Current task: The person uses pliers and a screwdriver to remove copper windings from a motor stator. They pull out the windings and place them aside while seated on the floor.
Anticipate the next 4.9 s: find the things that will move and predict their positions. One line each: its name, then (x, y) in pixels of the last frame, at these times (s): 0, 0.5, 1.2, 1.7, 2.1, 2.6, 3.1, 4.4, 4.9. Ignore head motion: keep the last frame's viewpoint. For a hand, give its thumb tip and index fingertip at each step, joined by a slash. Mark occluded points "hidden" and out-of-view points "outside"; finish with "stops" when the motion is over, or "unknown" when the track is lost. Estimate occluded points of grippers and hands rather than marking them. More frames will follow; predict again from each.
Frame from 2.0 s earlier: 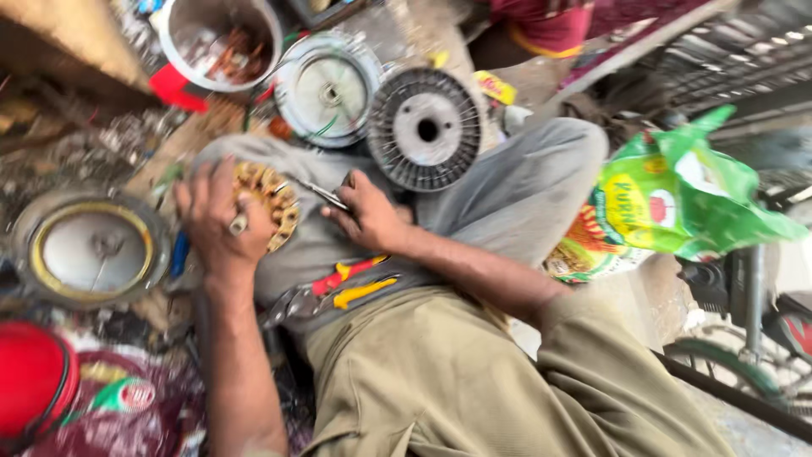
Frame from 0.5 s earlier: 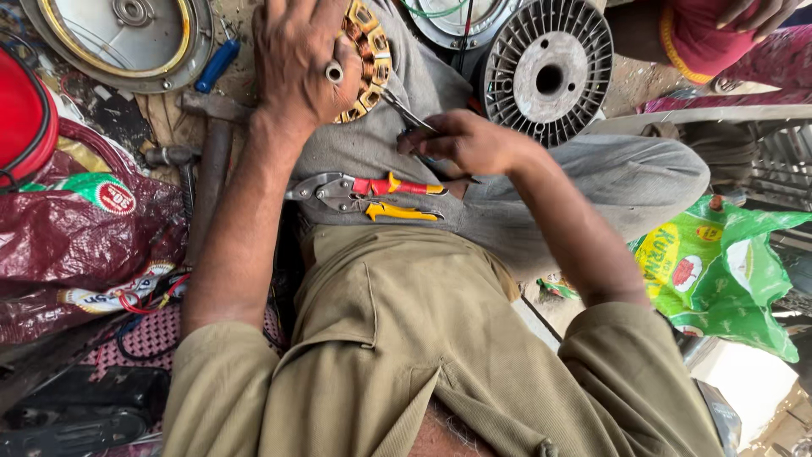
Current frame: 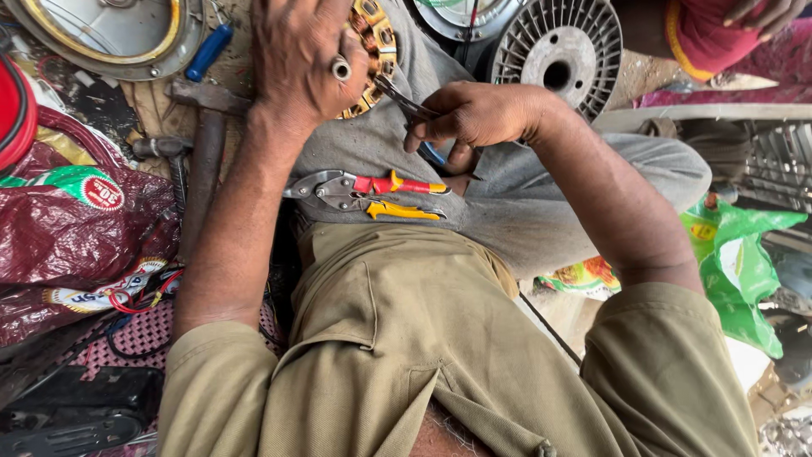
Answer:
motor stator with copper windings: (344, 52) (349, 59) (325, 47) (314, 40) (306, 26) (316, 40) (325, 47) (336, 58) (338, 60)
blue-handled pliers: (409, 107) (400, 101) (369, 93) (353, 82) (363, 73) (416, 80) (400, 100) (455, 93) (397, 107)
right hand: (422, 136)/(414, 149) (391, 107)/(397, 131) (354, 115)/(369, 91) (329, 96)/(354, 88) (341, 80)/(367, 83) (400, 108)/(415, 107) (403, 126)/(417, 119) (443, 137)/(417, 117) (403, 118)/(399, 132)

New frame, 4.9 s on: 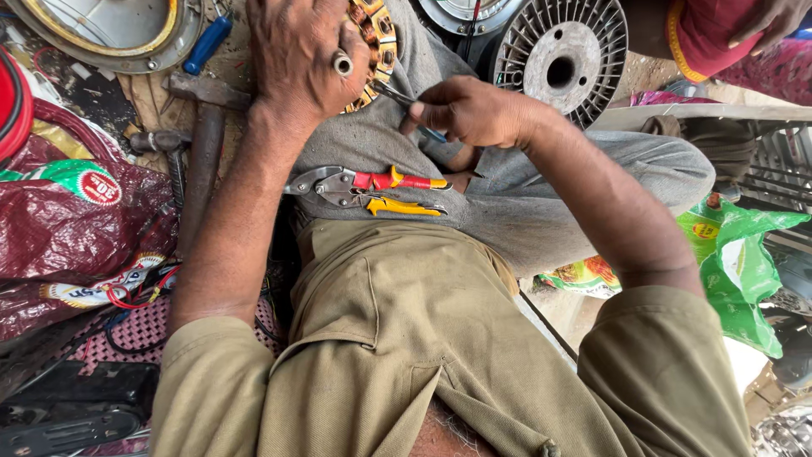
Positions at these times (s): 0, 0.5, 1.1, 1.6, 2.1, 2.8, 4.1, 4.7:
motor stator with copper windings: (348, 53) (341, 50) (331, 46) (331, 30) (343, 33) (345, 48) (344, 75) (337, 67)
blue-handled pliers: (406, 104) (404, 86) (386, 102) (430, 119) (411, 112) (401, 112) (386, 122) (423, 148)
right hand: (412, 116)/(407, 129) (381, 92)/(399, 119) (370, 110)/(382, 100) (431, 130)/(422, 133) (425, 143)/(404, 150) (412, 79)/(402, 116) (367, 147)/(388, 138) (419, 146)/(430, 141)

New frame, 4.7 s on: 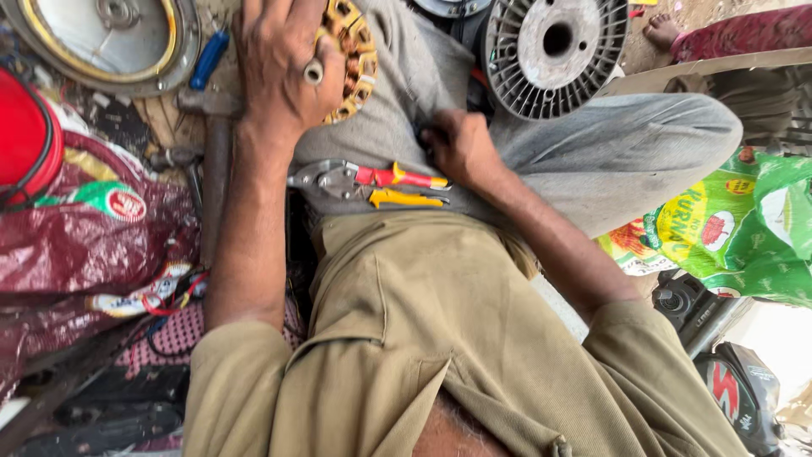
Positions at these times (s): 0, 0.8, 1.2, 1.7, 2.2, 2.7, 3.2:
blue-handled pliers: (428, 136) (397, 111) (400, 111) (389, 106) (383, 106) (400, 116) (414, 85)
right hand: (423, 134)/(434, 128) (415, 136)/(406, 137) (409, 133)/(408, 139) (386, 111)/(387, 131) (380, 114)/(394, 130) (394, 150)/(408, 142) (402, 106)/(430, 105)

